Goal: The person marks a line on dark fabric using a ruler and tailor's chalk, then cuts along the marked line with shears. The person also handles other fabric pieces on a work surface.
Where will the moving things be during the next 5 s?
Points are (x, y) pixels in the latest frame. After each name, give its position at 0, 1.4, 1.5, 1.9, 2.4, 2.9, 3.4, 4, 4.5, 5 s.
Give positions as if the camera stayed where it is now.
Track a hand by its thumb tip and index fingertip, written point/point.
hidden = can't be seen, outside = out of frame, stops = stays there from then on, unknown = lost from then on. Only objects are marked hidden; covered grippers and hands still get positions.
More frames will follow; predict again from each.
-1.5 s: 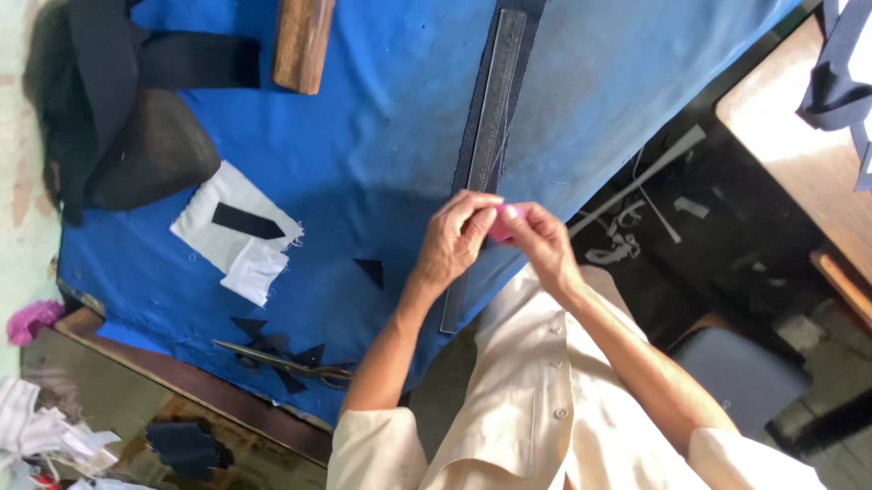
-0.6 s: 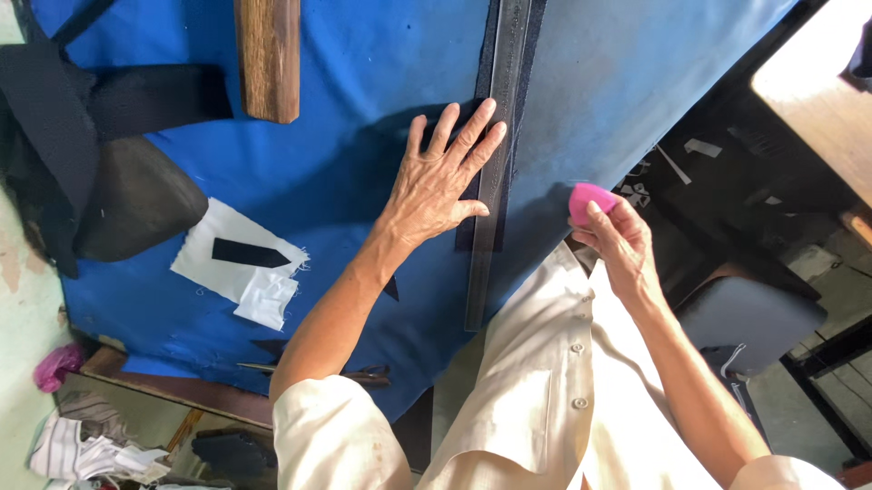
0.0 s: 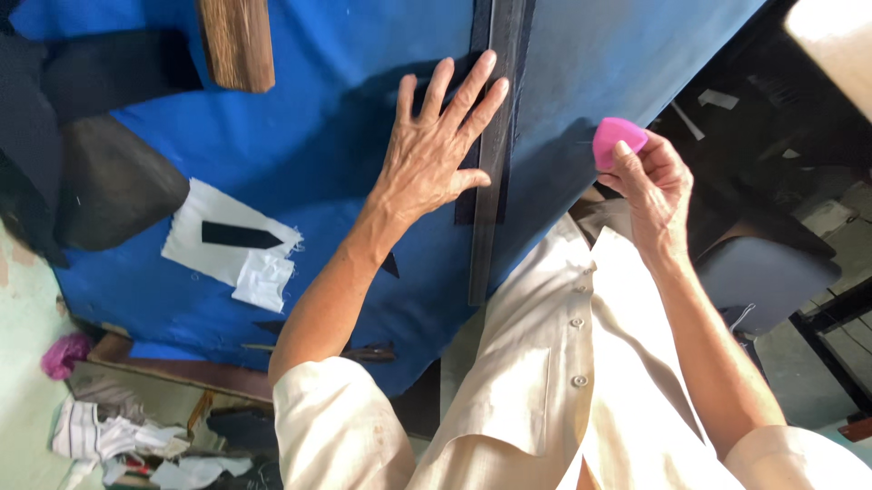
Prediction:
pink tailor's chalk: (617, 142) (514, 203) (506, 267) (517, 182) (433, 83) (461, 26) (469, 17) (468, 29) (458, 42) (464, 7)
long clear ruler: (493, 136) (492, 134) (493, 140) (492, 130) (483, 131) (485, 122) (490, 115) (484, 117) (473, 129) (479, 115)
left hand: (484, 185)/(504, 82) (484, 182)/(505, 77) (481, 182)/(504, 80) (493, 187)/(486, 140) (428, 95)/(410, 52) (458, 37)/outside (471, 26)/outside (467, 37)/outside (461, 39)/(458, 31) (456, 28)/outside
right hand: (620, 149)/(620, 130) (515, 210)/(506, 185) (504, 269)/(497, 254) (526, 185)/(530, 151) (482, 184)/(486, 87) (482, 183)/(484, 79) (486, 179)/(486, 76) (486, 187)/(486, 78) (462, 184)/(482, 83) (486, 187)/(480, 76)

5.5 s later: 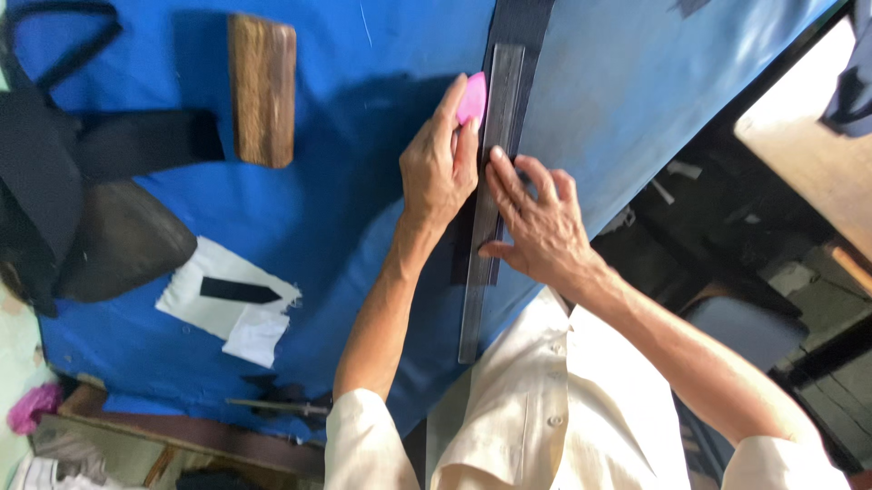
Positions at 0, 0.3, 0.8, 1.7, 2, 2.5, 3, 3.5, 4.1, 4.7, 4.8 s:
pink tailor's chalk: (471, 99) (472, 118) (468, 296) (346, 279) stops
long clear ruler: (486, 204) (488, 212) (494, 217) (391, 223) stops
large tailor's shears: (302, 408) (302, 408) (302, 408) (320, 419) (337, 418) (439, 391) (483, 353) (486, 344) (484, 341) (488, 330) (489, 327)
long dark fabric strip: (523, 109) (523, 109) (523, 109) (523, 109) (523, 109) (523, 109) (462, 246) (463, 231) (463, 224) (460, 198) (460, 194)
left hand: (471, 120)/(461, 84) (474, 124)/(475, 118) (455, 326)/(461, 299) (357, 423)/(339, 418) (378, 422)/(362, 424) (443, 428)/(445, 444) (484, 393)/(481, 412) (489, 380)/(482, 398) (484, 382)/(487, 394) (489, 364)/(485, 387) (490, 367)/(488, 383)
right hand: (489, 255)/(489, 167) (474, 256)/(484, 169) (465, 269)/(489, 174) (539, 299)/(533, 291) (532, 291)/(528, 283) (523, 294)/(517, 289) (508, 295)/(500, 288) (505, 285)/(500, 285) stops

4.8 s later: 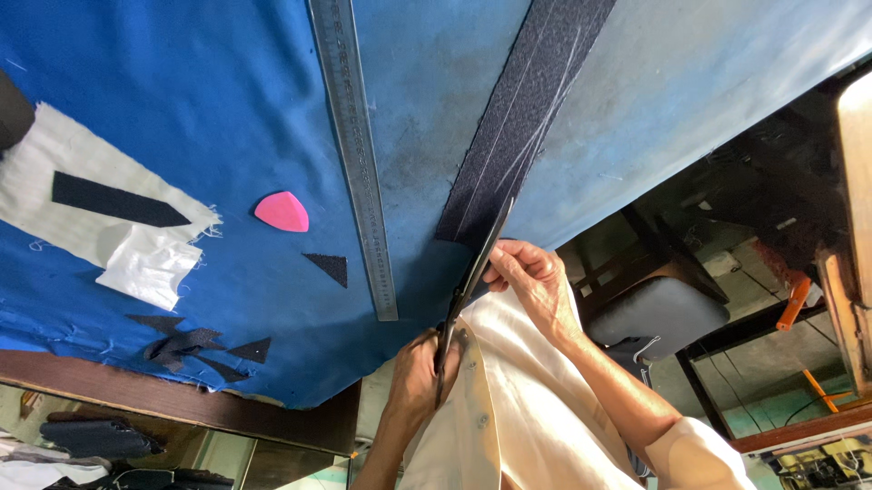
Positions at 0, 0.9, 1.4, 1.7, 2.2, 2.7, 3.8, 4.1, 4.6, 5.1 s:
large tailor's shears: (459, 295) (473, 267) (481, 256) (485, 244) (500, 216) (508, 196) (527, 152) (517, 179) (416, 338) (428, 306)
long dark fabric strip: (522, 109) (534, 74) (537, 69) (540, 66) (552, 57) (555, 49) (559, 40) (533, 66) (533, 66) (522, 109)
left hand: (455, 344)/(448, 360) (466, 319)/(453, 339) (475, 299)/(460, 326) (479, 293)/(467, 315) (491, 269)/(477, 293) (502, 248)/(499, 270) (520, 202)/(508, 240) (509, 236)/(490, 261) (405, 395)/(400, 399) (424, 350)/(419, 355)
right hand: (496, 253)/(483, 255) (498, 252)/(486, 254) (500, 250)/(488, 253) (500, 251)/(490, 253) (500, 246)/(488, 251) (502, 245)/(490, 252) (509, 241)/(490, 250) (666, 106)/(640, 140) (527, 270)/(503, 262) (488, 242)/(485, 229)

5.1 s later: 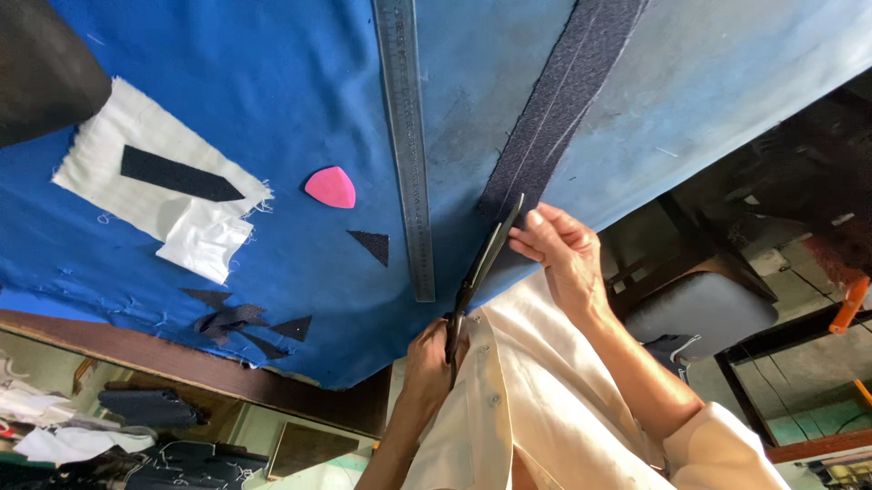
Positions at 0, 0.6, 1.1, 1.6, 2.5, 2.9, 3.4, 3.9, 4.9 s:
large tailor's shears: (466, 290) (468, 289) (468, 287) (468, 283) (482, 262) (484, 264) (496, 243) (490, 250) (503, 226)
long dark fabric strip: (561, 95) (562, 108) (566, 109) (556, 105) (558, 95) (569, 74) (559, 82) (562, 74) (564, 60)
left hand: (462, 333)/(456, 338) (466, 327)/(462, 334) (466, 325)/(463, 339) (469, 323)/(460, 344) (478, 306)/(466, 333) (485, 322)/(473, 341) (495, 287)/(479, 316) (494, 306)/(482, 332) (507, 285)/(495, 303)
right hand: (533, 222)/(530, 210) (514, 224)/(502, 220) (516, 224)/(502, 218) (516, 225)/(509, 226) (528, 217)/(513, 222) (545, 160)/(553, 181) (545, 175)/(539, 177) (577, 113)/(572, 133) (601, 82)/(581, 94)

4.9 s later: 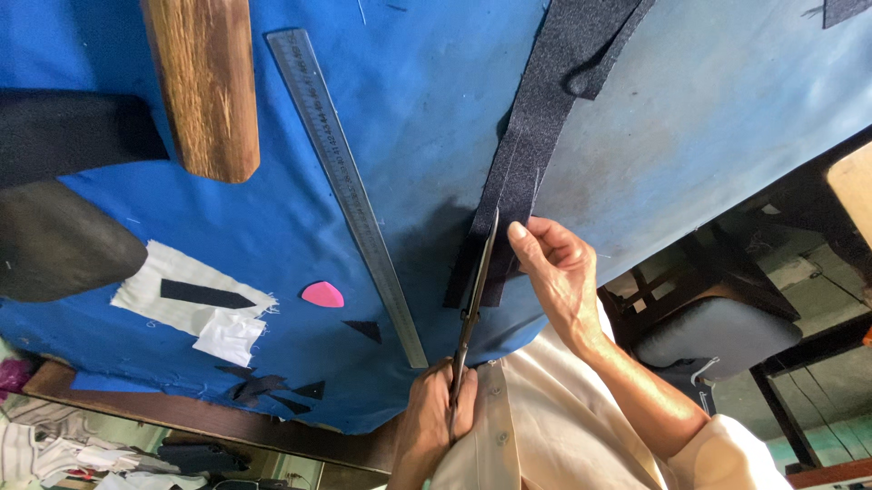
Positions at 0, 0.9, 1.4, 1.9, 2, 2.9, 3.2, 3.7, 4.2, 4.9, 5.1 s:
large tailor's shears: (469, 316) (475, 292) (476, 287) (478, 278) (477, 278) (480, 267) (475, 272) (480, 276) (494, 259) (527, 300) (554, 332)
long dark fabric strip: (533, 133) (537, 115) (537, 107) (542, 99) (545, 99) (548, 85) (548, 92) (619, 140) (605, 143) (587, 98) (587, 98)
short tapered dark fabric piece: hidden hidden hidden hidden hidden hidden hidden hidden hidden (762, 281) outside
left hand: (471, 373)/(465, 385) (474, 338)/(459, 372) (478, 336)/(470, 356) (482, 321)/(472, 350) (479, 322)/(464, 358) (485, 313)/(467, 348) (483, 333)/(462, 365) (446, 325)/(429, 325) (460, 311)/(440, 317) (506, 339)/(480, 350) (536, 374)/(510, 389)
right hand: (516, 229)/(506, 230) (505, 240)/(517, 257) (507, 244)/(531, 265) (506, 245)/(532, 262) (505, 246)/(517, 262) (508, 252)/(532, 272) (521, 254)/(517, 252) (654, 298)/(649, 310) (656, 294)/(651, 296) (797, 320)/(781, 335) outside

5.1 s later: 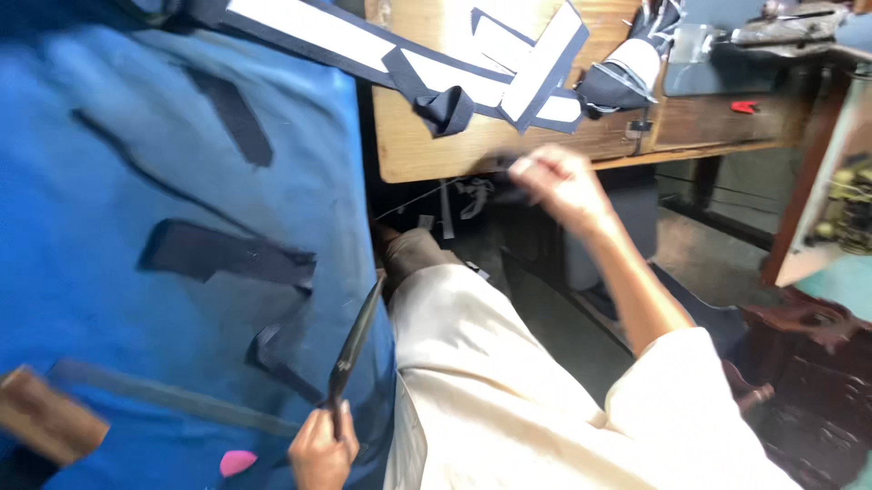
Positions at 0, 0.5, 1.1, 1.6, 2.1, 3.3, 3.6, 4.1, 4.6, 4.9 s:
large tailor's shears: (342, 370) (308, 444) outside outside outside outside outside outside outside outside
long dark fabric strip: (229, 255) (229, 255) outside outside outside outside outside outside outside outside
narrow dark fabric offcut: (270, 351) (270, 351) (270, 442) outside stops
white cloth piece: outside outside outside outside outside (161, 475) stops
small dark fabric triangle: (293, 456) (293, 456) (293, 456) (293, 456) (293, 456) (293, 456) (288, 483) hidden hidden hidden
left hand: (343, 405)/(338, 427) (338, 473)/(347, 488) outside outside outside outside outside outside outside outside
right hand: (514, 169)/(517, 175) (342, 251)/(332, 235) outside outside outside outside outside outside outside outside

